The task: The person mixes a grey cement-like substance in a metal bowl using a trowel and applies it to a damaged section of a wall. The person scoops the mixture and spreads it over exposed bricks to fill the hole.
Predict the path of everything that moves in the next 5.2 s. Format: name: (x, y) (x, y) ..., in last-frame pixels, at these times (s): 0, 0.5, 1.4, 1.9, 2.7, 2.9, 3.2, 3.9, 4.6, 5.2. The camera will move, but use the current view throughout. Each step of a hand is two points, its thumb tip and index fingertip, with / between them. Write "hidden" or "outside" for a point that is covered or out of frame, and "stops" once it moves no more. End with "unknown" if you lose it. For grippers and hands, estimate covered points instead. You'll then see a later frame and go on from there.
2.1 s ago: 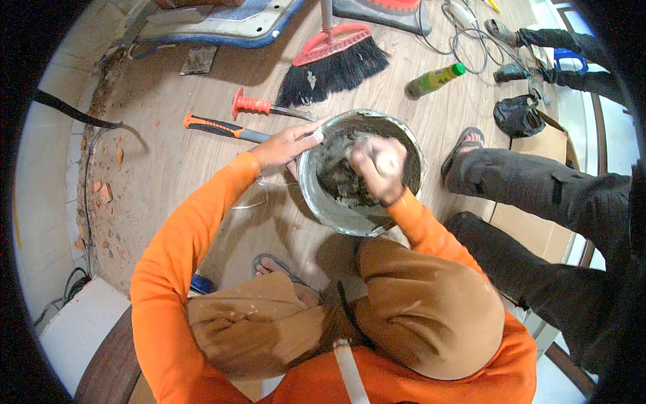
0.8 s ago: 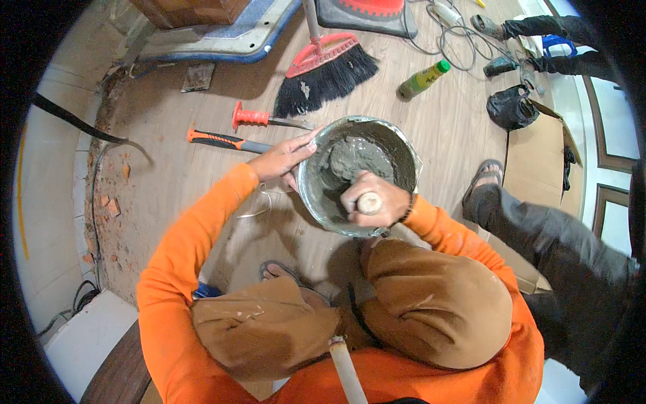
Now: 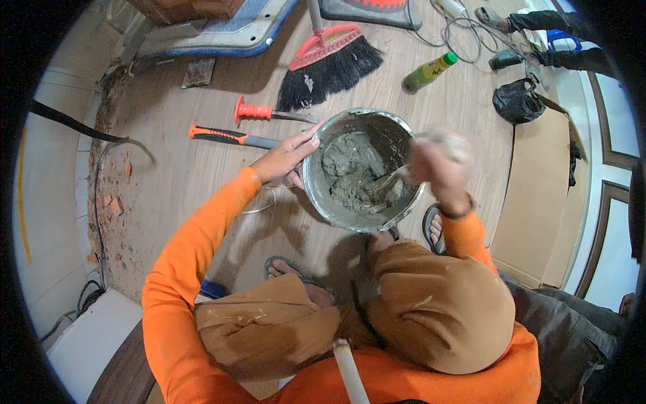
metal bucket of grey mortar: (362, 170) (360, 169) (363, 174) (358, 179) (367, 171) (366, 171) (363, 172) (346, 177) hidden hidden
trowel with wooden handle: (402, 175) (395, 136) (378, 184) (354, 161) (377, 176) (375, 135) (407, 175) (366, 169) hidden hidden
left hand: (321, 142)/(325, 123) (318, 140)/(321, 120) (310, 157)/(312, 131) (305, 187)/(305, 172) (328, 210)/(323, 189) (318, 160)/(319, 142) (332, 149)/(330, 131) (311, 202)/(293, 175) unknown
right hand: (407, 144)/(413, 161) (400, 115)/(396, 122) (375, 189)/(380, 192) (346, 155)/(356, 161) (374, 179)/(383, 182) (373, 130)/(379, 139) (435, 173)/(435, 185) (398, 155)/(403, 167) unknown

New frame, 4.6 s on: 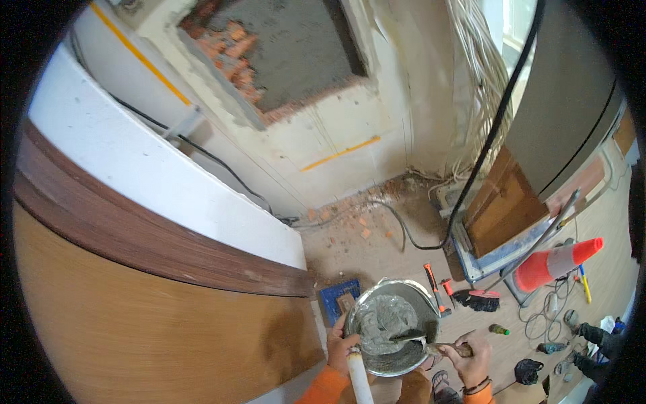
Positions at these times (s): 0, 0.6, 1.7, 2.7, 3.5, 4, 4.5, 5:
metal bucket of grey mortar: (392, 327) (325, 307) (337, 239) (323, 218) (321, 197) (314, 180) (318, 179) (307, 171)
trowel with wooden handle: (424, 342) (390, 332) (379, 262) (365, 235) (341, 245) (317, 226) (314, 218) (315, 209)
left hand: (360, 335)/(356, 309) (281, 326)/(275, 283) (285, 257)/(284, 219) (279, 226)/(282, 190) (289, 191)/(305, 162) (295, 174)/(314, 149) (295, 170)/(315, 145) (278, 159)/(298, 138)
right hand: (446, 349)/(460, 344) (419, 358)/(422, 337) (392, 278)/(387, 264) (391, 256)/(404, 248) (348, 252)/(363, 244) (314, 230)/(326, 231) (315, 222)/(322, 226) (313, 220)/(304, 228)

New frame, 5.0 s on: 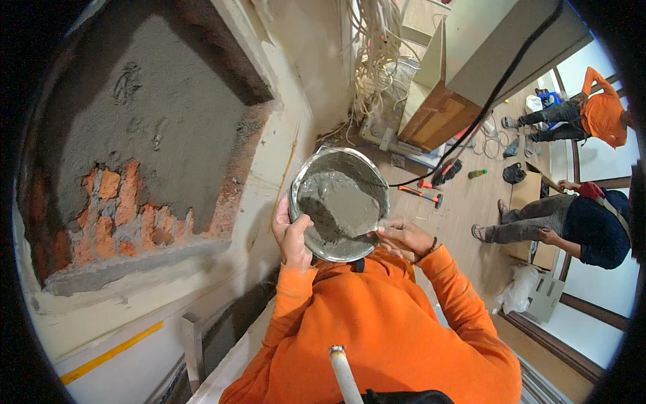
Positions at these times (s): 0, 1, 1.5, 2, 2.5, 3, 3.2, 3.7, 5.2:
metal bucket of grey mortar: (339, 204) (304, 222) (300, 217) (277, 223) (259, 249) (247, 244) (252, 244) (252, 250) (255, 253)
trowel with wooden handle: (367, 220) (320, 249) (331, 235) (280, 185) (143, 104) (168, 132) (178, 99) (128, 132) (201, 133)
left hand: (305, 218)/(298, 188) (275, 230)/(270, 197) (269, 232)/(259, 204) (251, 244)/(235, 218) (241, 273)/(225, 252) (230, 270)/(213, 250) (233, 270)/(217, 251) (235, 274)/(219, 256) (238, 281)/(222, 264)
right hand: (379, 227)/(372, 237) (332, 250)/(332, 264) (345, 243)/(342, 252) (297, 200)/(289, 206) (155, 126)/(158, 114) (176, 147)/(177, 137) (181, 119)/(184, 117) (140, 148)/(144, 139) (222, 131)/(222, 120)

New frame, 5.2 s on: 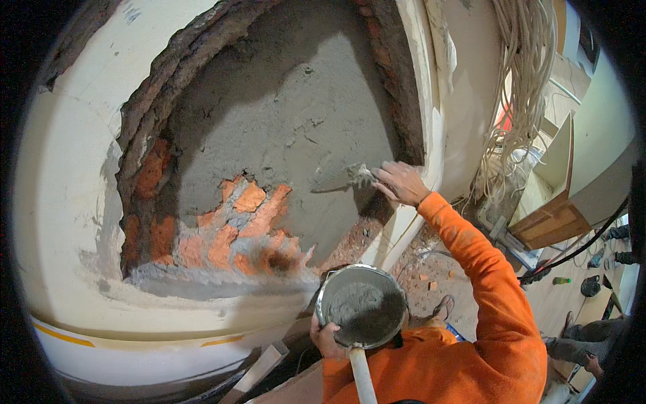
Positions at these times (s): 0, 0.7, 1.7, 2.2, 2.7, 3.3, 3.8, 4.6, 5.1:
metal bucket of grey mortar: (361, 307) (357, 301) (365, 299) (376, 290) (419, 296) (430, 312) (425, 314) (396, 347) (388, 348)
trowel with wooden handle: (353, 177) (352, 166) (340, 93) (400, 253) (423, 285) (438, 303) (445, 290) (341, 238) (332, 234)
left hand: (334, 325)/(325, 304) (332, 322)/(318, 303) (339, 318)/(327, 296) (354, 316)/(339, 295) (398, 323)/(378, 302) (414, 338)/(391, 319) (409, 341)/(387, 323) (395, 372)/(372, 365) (390, 376)/(366, 372)
right hand: (376, 184)/(378, 173) (363, 176)/(366, 166) (350, 115)/(356, 108) (431, 262)/(420, 251) (447, 278)/(435, 274) (460, 301)/(447, 294) (464, 289)/(455, 281) (362, 238)/(355, 228) (348, 234)/(350, 230)

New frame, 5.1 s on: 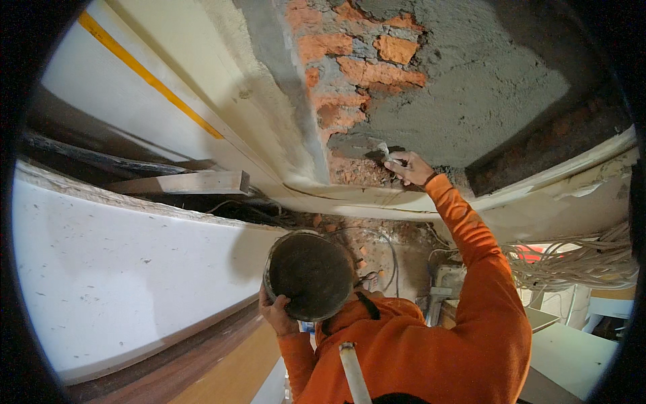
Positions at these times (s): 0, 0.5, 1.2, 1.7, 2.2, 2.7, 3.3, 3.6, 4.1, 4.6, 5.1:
metal bucket of grey mortar: (309, 276) (320, 273) (323, 267) (325, 262) (339, 248) (365, 250) (358, 255) (355, 250) (339, 254) (338, 250) (354, 236)
trowel with wooden handle: (373, 149) (402, 150) (378, 146) (398, 150) (392, 209) (368, 264) (389, 254) (390, 243) (394, 195) (400, 117) (415, 193)
left hand: (286, 299)/(271, 276) (296, 293)/(284, 269) (299, 287)/(287, 261) (303, 278)/(292, 253) (311, 263)/(304, 235) (333, 256)/(330, 221) (325, 266)/(321, 234) (324, 263)/(319, 230) (313, 267)/(305, 239) (314, 265)/(305, 239) (326, 246)/(319, 220)
right hand: (386, 165)/(386, 163) (416, 172)/(419, 163) (388, 165)/(392, 164) (411, 171)/(415, 159) (414, 215)/(409, 201) (392, 268)/(381, 255) (403, 268)/(402, 259) (406, 256)/(404, 245) (414, 209)/(408, 199) (414, 139)/(421, 150) (433, 205)/(434, 193)

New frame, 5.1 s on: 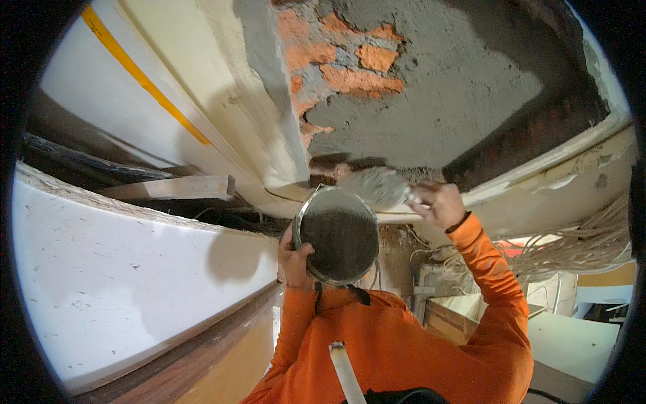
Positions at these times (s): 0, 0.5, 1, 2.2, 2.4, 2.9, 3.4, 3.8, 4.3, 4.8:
metal bucket of grey mortar: (336, 235) (348, 246) (339, 248) (329, 254) (332, 258) (324, 259) (330, 258) (325, 257) (327, 242) (337, 239)
trowel with wooden handle: (394, 192) (358, 260) (372, 252) (381, 164) (354, 160) (392, 128) (364, 150) (376, 118) (383, 175) (379, 206)
left hand: (309, 246)/(301, 221) (319, 257)/(313, 226) (309, 262)/(300, 230) (305, 271)/(295, 246) (309, 271)/(299, 247) (304, 273)/(293, 248) (306, 270)/(298, 250) (304, 269)/(295, 245) (299, 256)/(292, 230) (306, 253)/(298, 223)
right hand: (412, 203)/(413, 192) (378, 266)/(373, 256) (388, 261)/(387, 252) (397, 181)/(397, 173) (368, 176)/(371, 168) (400, 152)/(403, 147) (379, 167)/(385, 160) (383, 146)/(386, 149) (400, 188)/(406, 180) (395, 213)/(397, 202)

